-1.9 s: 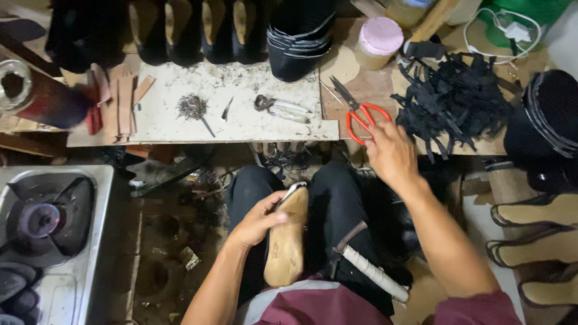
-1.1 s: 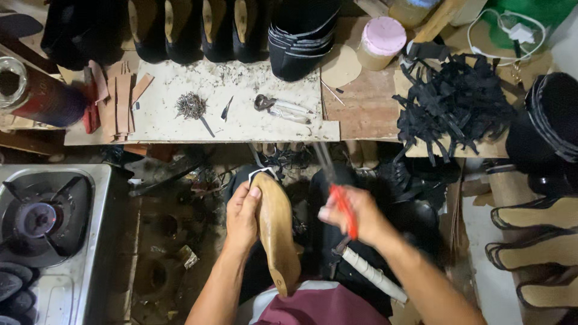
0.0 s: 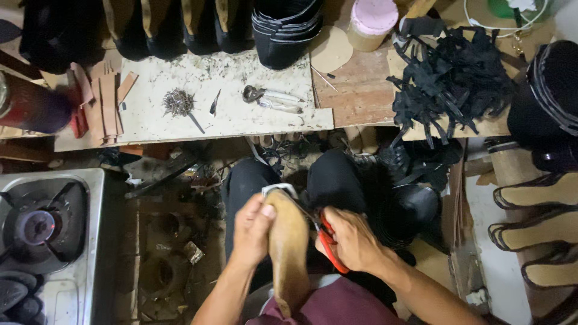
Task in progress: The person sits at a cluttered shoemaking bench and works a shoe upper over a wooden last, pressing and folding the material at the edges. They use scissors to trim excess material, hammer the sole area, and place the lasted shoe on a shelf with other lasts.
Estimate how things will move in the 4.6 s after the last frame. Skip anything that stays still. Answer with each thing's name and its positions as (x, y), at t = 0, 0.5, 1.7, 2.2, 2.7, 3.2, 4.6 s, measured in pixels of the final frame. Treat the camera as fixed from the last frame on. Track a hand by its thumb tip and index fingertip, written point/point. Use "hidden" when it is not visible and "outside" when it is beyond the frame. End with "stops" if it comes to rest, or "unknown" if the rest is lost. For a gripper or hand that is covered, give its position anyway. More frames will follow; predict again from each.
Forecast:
red-handled scissors: (321, 230) (326, 224) (323, 217) (324, 227) (322, 227) (319, 224) (344, 110)
wooden shoe last with insole: (288, 246) (287, 246) (213, 184) (211, 197) (210, 193) (216, 191) (275, 197)
left hand: (268, 207)/(278, 197) (273, 206)/(283, 197) (269, 194)/(263, 177) (274, 213)/(270, 194) (271, 213)/(265, 194) (276, 215)/(272, 195) (264, 190)/(257, 169)
right hand: (317, 236)/(329, 228) (322, 227)/(337, 226) (313, 227)/(328, 216) (317, 230)/(335, 228) (314, 235)/(333, 231) (317, 234)/(323, 220) (326, 147)/(322, 122)

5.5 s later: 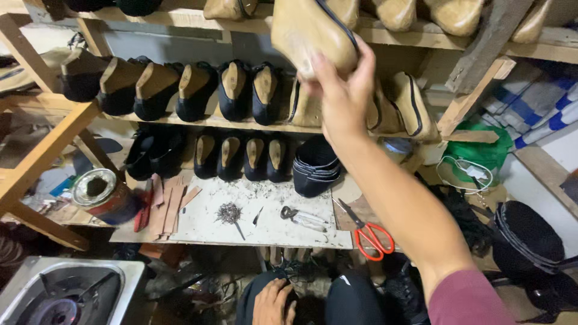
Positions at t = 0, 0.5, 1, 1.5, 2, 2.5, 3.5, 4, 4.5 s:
wooden shoe last with insole: (312, 34) (287, 11) (282, 12) hidden hidden hidden hidden hidden hidden
wooden shoe last: (395, 13) (395, 13) (377, 35) (362, 56) (291, 310) outside outside (299, 302) (282, 298)
tan insole with black edging: hidden hidden hidden hidden outside outside outside (362, 299) (316, 291)
left hand: (297, 301)/(293, 280) (290, 296)/(287, 281) (291, 301)/(290, 288) (293, 304)/(289, 289) outside/(289, 283) outside/(275, 297) outside/(310, 304) (286, 321)/(280, 284) (277, 313)/(271, 283)
right hand: (318, 59)/(345, 39) (267, 3)/outside (335, 20)/(351, 16) (389, 54)/(395, 53) outside outside outside (328, 314)/(324, 302) (295, 306)/(291, 296)

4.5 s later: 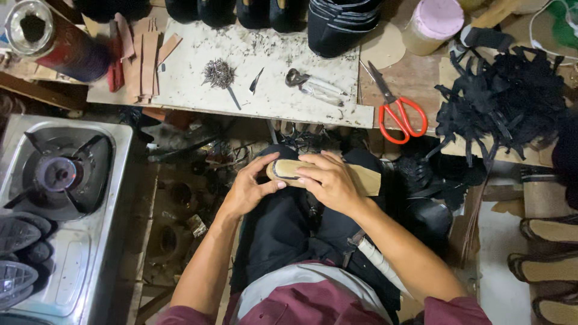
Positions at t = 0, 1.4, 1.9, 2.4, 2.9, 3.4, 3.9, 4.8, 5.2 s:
wooden shoe last: (287, 175) (321, 179) (322, 186) (325, 177) (314, 176) (300, 170) (305, 169) (338, 172) (334, 171)
tan insole with black edging: (327, 175) (327, 187) (333, 196) (332, 182) (315, 173) (291, 163) (297, 161) (332, 168) (329, 166)
left hand: (283, 186)/(278, 156) (279, 189)/(273, 174) (277, 196)/(272, 180) (284, 181)/(279, 168) (291, 169)/(287, 159) (285, 164)/(281, 156) (285, 161)/(281, 154) (284, 167)/(282, 156) (282, 166)/(278, 151)
right hand: (302, 182)/(299, 172) (363, 193)/(371, 170) (369, 199)/(370, 184) (367, 180)/(370, 170) (269, 106)/(269, 100) (220, 67)/(221, 67) (236, 76)/(239, 79) (279, 164)/(282, 161) (274, 168)/(279, 164)

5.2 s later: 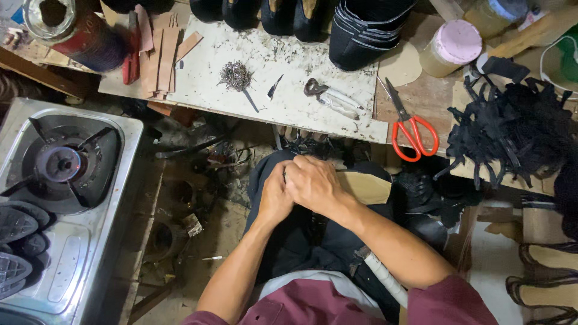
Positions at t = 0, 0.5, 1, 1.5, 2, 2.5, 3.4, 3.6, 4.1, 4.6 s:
wooden shoe last: (348, 187) (333, 187) (341, 194) (349, 193) (343, 192) (344, 191) (362, 216) (359, 223) (347, 242) (341, 237)
tan insole with black edging: (352, 186) (337, 185) (345, 190) (352, 190) (347, 188) (348, 188) (368, 227) (366, 232) (349, 241) (342, 235)
hammer with white-wrapped handle: (382, 273) (379, 262) (375, 250) (322, 196) (343, 218) (331, 206) hidden hidden hidden hidden
left hand: (295, 178)/(292, 162) (303, 174)/(295, 162) (307, 179)/(300, 166) (306, 178)/(302, 165) (305, 181)/(300, 165) (305, 183)/(301, 166) (323, 236)/(313, 219) (328, 257)/(323, 228) (352, 238)/(351, 212) (345, 223)/(345, 207)
right hand: (290, 179)/(295, 176) (344, 235)/(350, 216) (359, 261)/(358, 247) (322, 217)/(325, 193) (337, 233)/(336, 214) (328, 221)/(327, 208) (394, 231)/(404, 212) (372, 234)/(384, 211) (350, 246)/(365, 216) (347, 232)/(354, 212)

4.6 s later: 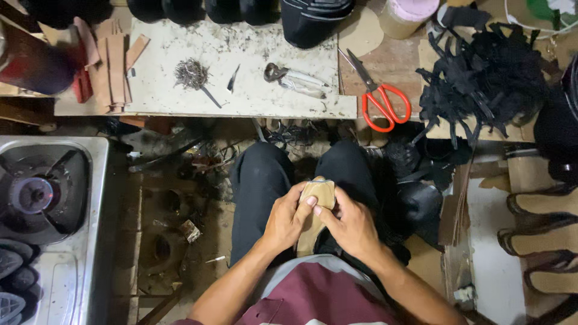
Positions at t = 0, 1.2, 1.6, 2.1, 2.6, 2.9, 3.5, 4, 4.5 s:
wooden shoe last: (313, 212) (295, 191) (296, 189) (298, 191) (321, 210) stops
tan insole with black edging: (314, 210) (296, 190) (297, 189) (299, 191) (321, 210) stops
hammer with white-wrapped handle: hidden hidden hidden (372, 258) (372, 258) (372, 258) (372, 258) (358, 240) (356, 206)
small metal nail: hidden hidden hidden hidden (349, 174) (347, 182) (331, 184) hidden hidden
left hand: (313, 197)/(313, 182) (290, 161)/(295, 158) (291, 159)/(296, 155) (296, 159)/(299, 156) (334, 177)/(331, 164) (336, 180)/(334, 174) (331, 187)/(333, 176) (328, 184)/(329, 182) (327, 185)/(329, 182)
right hand: (318, 207)/(324, 185) (183, 63)/(189, 61) (182, 52)/(192, 54) (256, 57)/(255, 59) (357, 171)/(353, 165) (353, 181)/(350, 179) (334, 186)/(337, 183) (350, 248)/(355, 221) (355, 222)/(357, 204)

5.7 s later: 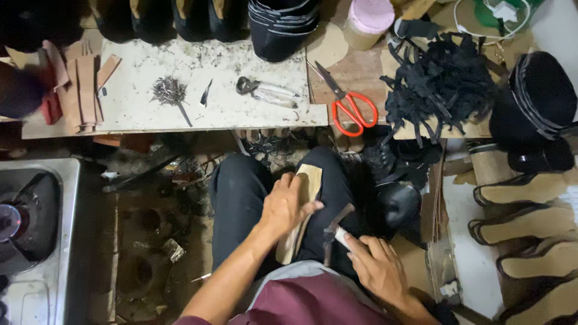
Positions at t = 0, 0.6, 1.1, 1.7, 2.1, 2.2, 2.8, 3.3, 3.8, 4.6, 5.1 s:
red-handled scissors: (345, 98) (343, 96) (347, 159) (310, 227) (315, 228) (315, 227) (321, 223) (329, 173) (356, 180) (310, 222) (315, 230)
wooden shoe last: (298, 215) (283, 223) (266, 217) (275, 237) (277, 240) (278, 239) (284, 241) (303, 234) (262, 192) (203, 185) (193, 201)
tan insole with black edging: (299, 215) (281, 175) (252, 164) (267, 180) (268, 185) (269, 185) (268, 188) (308, 176) (288, 173) (255, 168) (226, 179)
hammer with white-wrapped handle: (344, 237) (359, 248) (359, 248) (359, 248) (359, 248) (359, 248) (359, 248) (359, 248) hidden hidden hidden
left hand: (319, 209)/(303, 176) (286, 199)/(286, 180) (251, 180)/(257, 173) (256, 197)/(266, 185) (258, 203)/(269, 191) (264, 204)/(274, 191) (273, 206)/(282, 196) (289, 189)/(301, 168) (301, 222)/(298, 192) (264, 202)/(260, 183) (262, 222)/(256, 200)
right hand: (349, 254)/(348, 234) (354, 125)/(356, 103) (331, 184)/(338, 170) (304, 237)/(318, 226) (311, 234)/(328, 231) (311, 233)/(327, 228) (319, 226)/(335, 225) (319, 190)/(323, 185) (333, 188)/(321, 184) (299, 228)/(313, 215) (313, 235)/(328, 233)

